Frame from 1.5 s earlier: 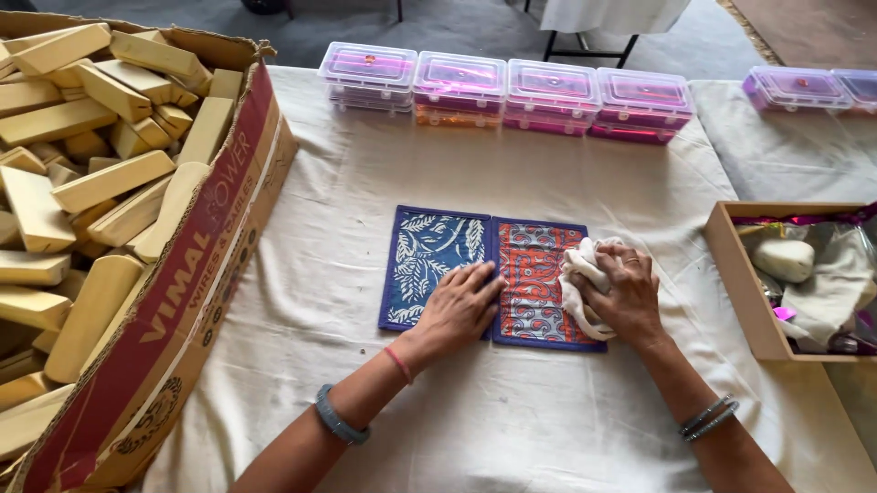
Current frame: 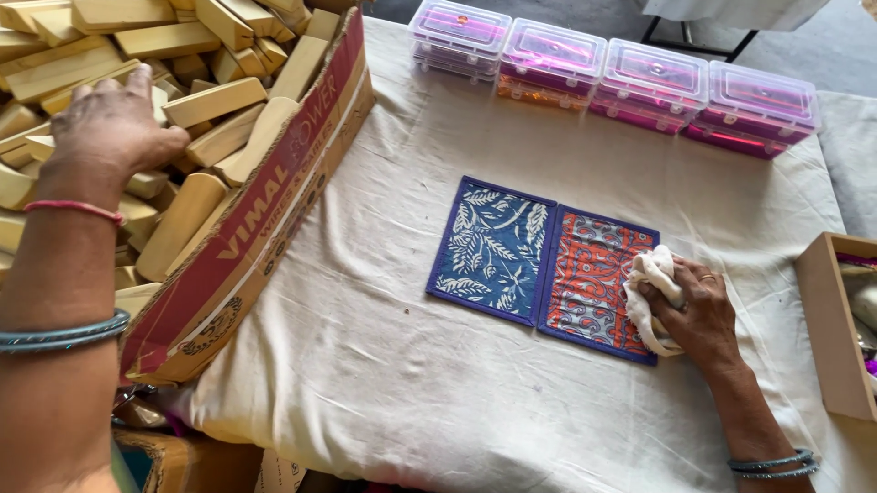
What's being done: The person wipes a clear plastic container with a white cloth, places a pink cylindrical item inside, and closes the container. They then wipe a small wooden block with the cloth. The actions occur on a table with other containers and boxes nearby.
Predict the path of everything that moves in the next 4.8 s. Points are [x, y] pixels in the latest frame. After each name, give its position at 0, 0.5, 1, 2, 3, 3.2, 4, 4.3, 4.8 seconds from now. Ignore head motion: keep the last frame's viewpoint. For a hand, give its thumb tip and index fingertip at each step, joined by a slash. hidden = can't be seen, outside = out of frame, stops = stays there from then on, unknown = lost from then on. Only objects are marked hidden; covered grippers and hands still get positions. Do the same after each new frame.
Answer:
white cloth: [650, 293] [646, 297] [654, 289] [581, 212] [566, 280] [590, 232] [555, 269] [564, 263] [584, 244]
small slotted wooden block: [153, 107] [359, 164] [566, 222] [567, 235] [583, 230] [570, 249] [564, 219] [591, 223] [584, 242]
right hand: [642, 294]/[665, 267] [634, 301]/[667, 263] [654, 291]/[669, 267] [578, 215]/[600, 195] [568, 287]/[576, 255] [590, 237]/[604, 216] [558, 278]/[566, 259] [568, 270]/[581, 242] [578, 266]/[604, 235]

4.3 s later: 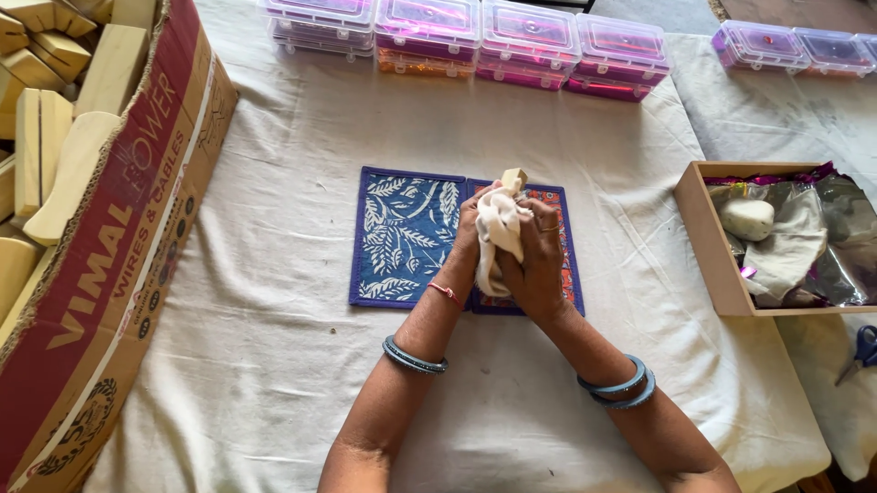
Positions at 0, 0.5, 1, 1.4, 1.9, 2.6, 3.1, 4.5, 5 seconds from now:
white cloth: [497, 236] [513, 212] [535, 202] [532, 209] [558, 201] [479, 247] [497, 225] [476, 250] [475, 250]
small slotted wooden block: [511, 188] [508, 208] [505, 230] [503, 248] [515, 247] [490, 196] hidden [480, 196] [478, 197]
left hand: [493, 185]/[508, 187] [503, 191]/[515, 187] [519, 200]/[530, 196] [516, 197]/[532, 199] [525, 201]/[539, 219] [472, 178]/[498, 172] [495, 191]/[515, 190] [460, 175]/[491, 172] [458, 174]/[489, 171]
right hand: [502, 242]/[510, 210] [511, 236]/[530, 199] [533, 210]/[550, 182] [524, 215]/[537, 180] [562, 195]/[564, 182] [487, 247]/[490, 217] [506, 225]/[514, 194] [479, 260]/[481, 225] [479, 262]/[482, 228]

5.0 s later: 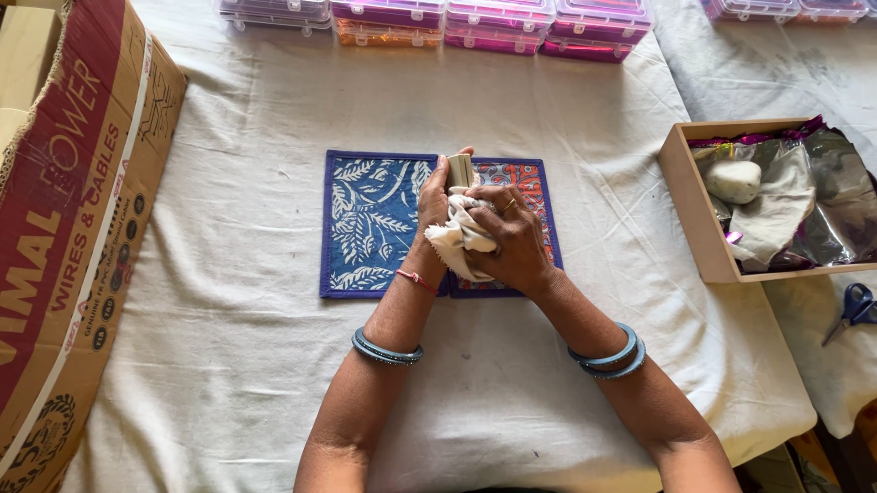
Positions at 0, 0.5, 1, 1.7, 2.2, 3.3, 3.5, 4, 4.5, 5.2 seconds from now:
white cloth: [459, 234] [456, 232] [457, 231] [459, 231] [499, 193] [467, 220] [462, 226] [460, 225] [461, 226] [460, 242]
small slotted wooden block: [460, 177] [462, 175] [468, 174] [457, 173] [483, 238] [473, 169] [461, 171] [459, 171] [461, 172] [455, 180]
left hand: [438, 153]/[470, 149] [443, 153]/[471, 153] [450, 153]/[480, 154] [440, 158]/[466, 156] [480, 164]/[506, 173] [455, 156]/[482, 158] [440, 153]/[467, 154] [437, 155]/[463, 160] [442, 157]/[466, 161] [436, 155]/[457, 165]
right hand: [464, 246]/[465, 211] [461, 247]/[461, 210] [463, 239]/[467, 203] [465, 234]/[467, 199] [504, 197]/[508, 169] [470, 226]/[476, 191] [467, 229]/[469, 191] [463, 232]/[467, 191] [463, 232]/[468, 193] [459, 252]/[462, 213]

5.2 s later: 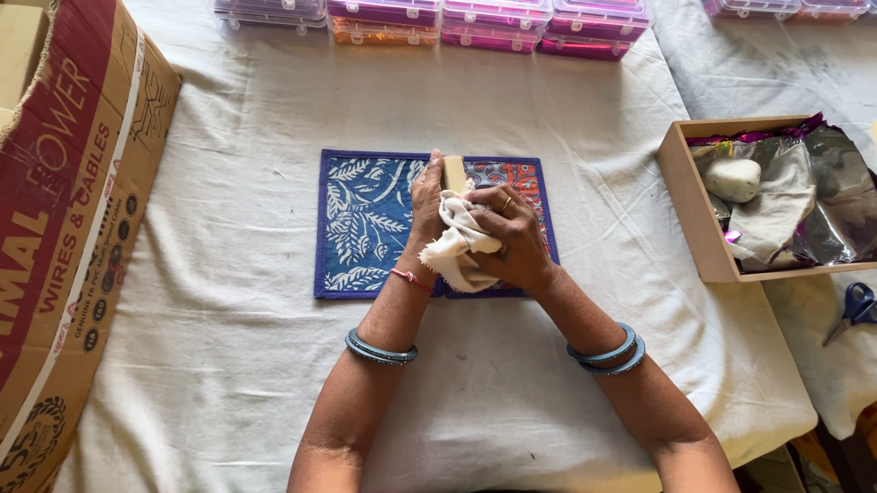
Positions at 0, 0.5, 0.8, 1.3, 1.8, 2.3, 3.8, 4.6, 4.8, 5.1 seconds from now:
white cloth: [458, 241] [457, 235] [458, 235] [528, 179] [502, 180] [490, 187] [490, 191] [475, 209] [482, 203] [520, 188]
small slotted wooden block: [454, 178] [451, 168] [445, 173] [486, 188] [483, 180] hidden [517, 152] [499, 158] [508, 155] [495, 171]
left hand: [434, 152]/[455, 163] [428, 149]/[449, 159] [422, 150]/[444, 153] [483, 170]/[497, 161] [484, 171]/[494, 149] [480, 165]/[496, 154] [477, 165]/[493, 154] [457, 155]/[486, 143] [452, 153]/[490, 149] [475, 159]/[504, 160]
right hand: [457, 251]/[461, 211] [458, 242]/[458, 195] [459, 243]/[464, 199] [534, 176]/[546, 152] [508, 195]/[524, 151] [495, 201]/[497, 162] [491, 203]/[494, 168] [480, 218]/[483, 181] [487, 211]/[485, 181] [518, 175]/[519, 162]

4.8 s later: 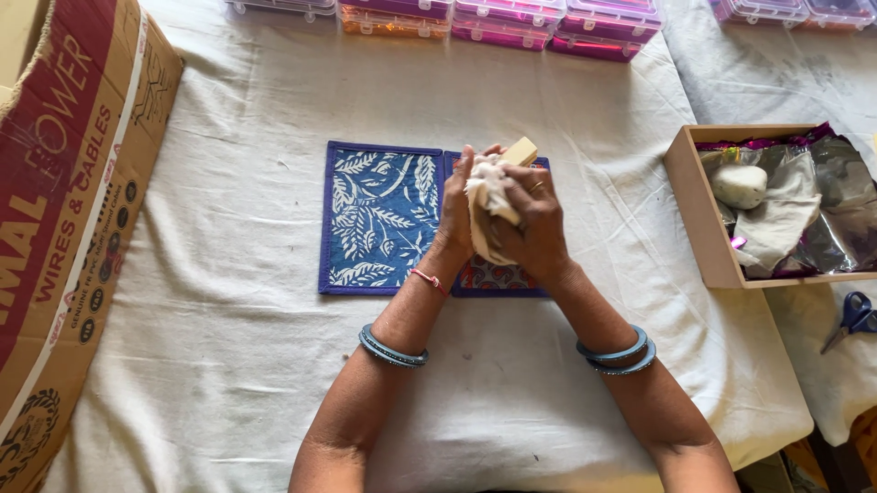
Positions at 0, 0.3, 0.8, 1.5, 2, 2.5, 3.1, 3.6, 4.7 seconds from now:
white cloth: [489, 203] [527, 189] [545, 185] [528, 189] [497, 189] [522, 178] [512, 185] [517, 187] [522, 181]
small slotted wooden block: [517, 155] [503, 171] [510, 172] [504, 186] hidden hidden hidden hidden hidden
left hand: [461, 151]/[498, 148] [484, 158]/[511, 160] [489, 169]/[501, 161] [496, 168]/[507, 166] [481, 166]/[499, 161] [494, 172]/[505, 157] [479, 159]/[500, 159] [493, 169]/[516, 180] [507, 175]/[521, 184]
right hand: [494, 211]/[493, 180] [526, 175]/[527, 162] [542, 168]/[545, 160] [529, 177]/[538, 160] [507, 195]/[513, 164] [526, 183]/[539, 146] [519, 192]/[527, 155] [524, 194]/[530, 161] [527, 179]/[534, 147]

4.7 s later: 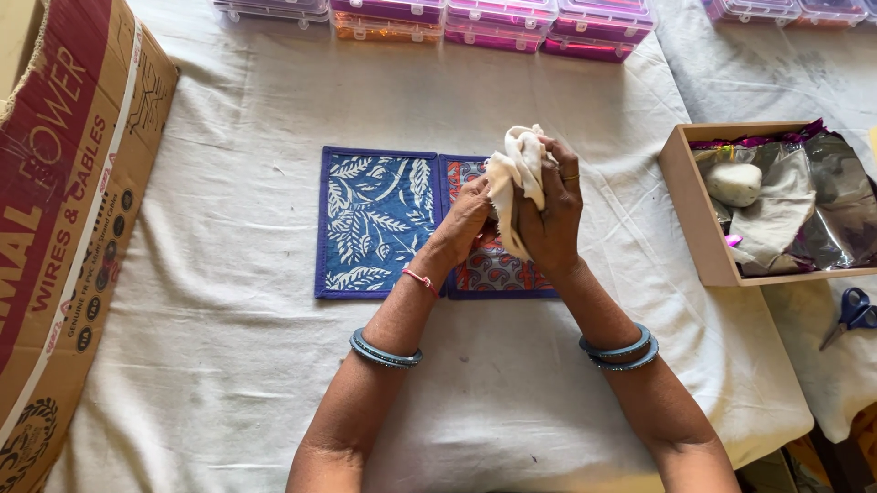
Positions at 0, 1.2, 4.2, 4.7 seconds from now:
white cloth: [517, 181] [578, 180] [527, 191] [527, 193]
small slotted wooden block: hidden [546, 188] [466, 168] [466, 168]
left hand: [502, 174]/[517, 184] [539, 201]/[525, 182] unknown
right hand: [521, 179]/[527, 146] [592, 156]/[587, 145] [529, 178]/[542, 170] [548, 166]/[543, 165]

